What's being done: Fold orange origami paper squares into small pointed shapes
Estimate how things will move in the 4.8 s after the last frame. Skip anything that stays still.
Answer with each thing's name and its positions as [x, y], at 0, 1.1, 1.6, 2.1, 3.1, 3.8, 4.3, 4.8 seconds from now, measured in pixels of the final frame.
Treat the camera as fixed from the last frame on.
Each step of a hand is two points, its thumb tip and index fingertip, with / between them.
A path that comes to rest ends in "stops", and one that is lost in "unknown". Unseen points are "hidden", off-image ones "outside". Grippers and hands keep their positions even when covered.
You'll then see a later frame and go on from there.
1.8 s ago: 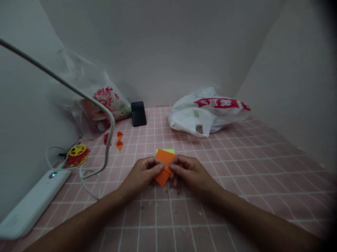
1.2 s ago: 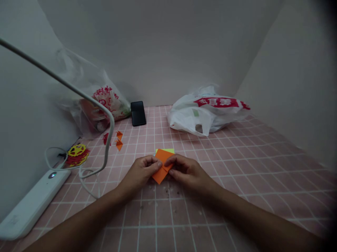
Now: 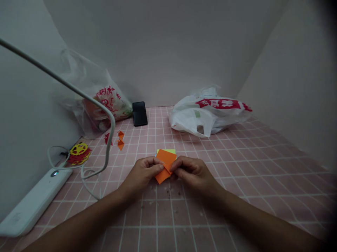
right hand: [176, 170]/[171, 173] [179, 175]/[172, 179] [174, 170]/[168, 168] [169, 166]/[169, 170] [170, 165]/[172, 170] [171, 167]/[168, 166] [171, 167]/[169, 169] [173, 166]/[172, 171]

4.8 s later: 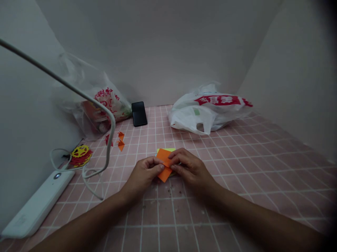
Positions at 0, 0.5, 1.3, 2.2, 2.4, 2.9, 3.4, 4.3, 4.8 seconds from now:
left hand: [167, 166]/[164, 168] [167, 165]/[164, 168] [164, 160]/[160, 167] [166, 166]/[164, 170] [165, 166]/[163, 170] [164, 166]/[163, 170] [168, 167]/[167, 173] [168, 166]/[165, 173] [164, 161]/[165, 159]

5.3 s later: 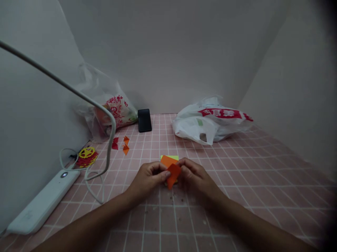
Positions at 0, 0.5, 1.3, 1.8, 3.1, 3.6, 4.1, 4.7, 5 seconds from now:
left hand: [172, 173]/[170, 178] [171, 176]/[169, 173] [170, 174]/[166, 169] [170, 171]/[168, 168] [171, 174]/[169, 170] [173, 174]/[171, 170] [173, 176]/[170, 179] stops
right hand: [175, 168]/[175, 174] [178, 176]/[173, 175] [181, 181]/[179, 189] [182, 182]/[180, 191] [179, 180]/[172, 187] [176, 175]/[174, 173] [176, 178]/[173, 178] [178, 179]/[173, 183] [178, 179]/[172, 181]

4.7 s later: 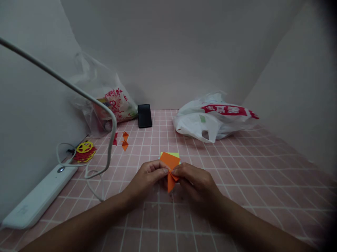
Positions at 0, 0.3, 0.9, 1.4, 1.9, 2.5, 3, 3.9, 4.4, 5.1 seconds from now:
left hand: [171, 170]/[170, 175] [173, 170]/[168, 176] [168, 166]/[162, 171] [169, 168]/[163, 168] [174, 172]/[171, 174] [174, 174]/[169, 177] [175, 176]/[169, 181] [174, 170]/[169, 170] [174, 167]/[167, 172] [175, 172]/[169, 179]
right hand: [179, 177]/[173, 181] [179, 177]/[172, 179] [175, 174]/[173, 177] [175, 176]/[174, 181] [176, 176]/[172, 182] [175, 171]/[175, 183] [173, 172]/[177, 185] [174, 170]/[178, 180] [173, 170]/[176, 178] [177, 164]/[177, 179]

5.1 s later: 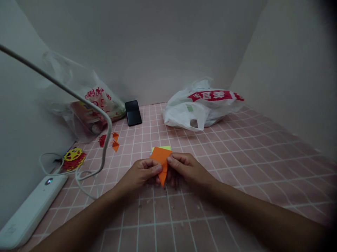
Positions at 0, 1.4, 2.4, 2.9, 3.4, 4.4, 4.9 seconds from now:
left hand: [165, 166]/[160, 173] [165, 165]/[162, 175] [165, 166]/[161, 164] [160, 164]/[156, 157] [160, 165]/[156, 157] [163, 162]/[161, 168] [164, 165]/[158, 174]
right hand: [164, 158]/[167, 172] [161, 165]/[168, 176] stops

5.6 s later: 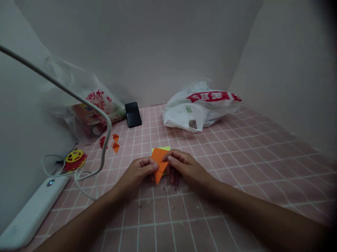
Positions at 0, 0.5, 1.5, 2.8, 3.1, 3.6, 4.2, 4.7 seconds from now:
right hand: [165, 158]/[165, 163] [168, 166]/[163, 168] [163, 159]/[165, 167] [161, 164]/[165, 172] [160, 165]/[165, 172] [163, 159]/[173, 169] [160, 166]/[163, 172] [161, 167]/[161, 171]

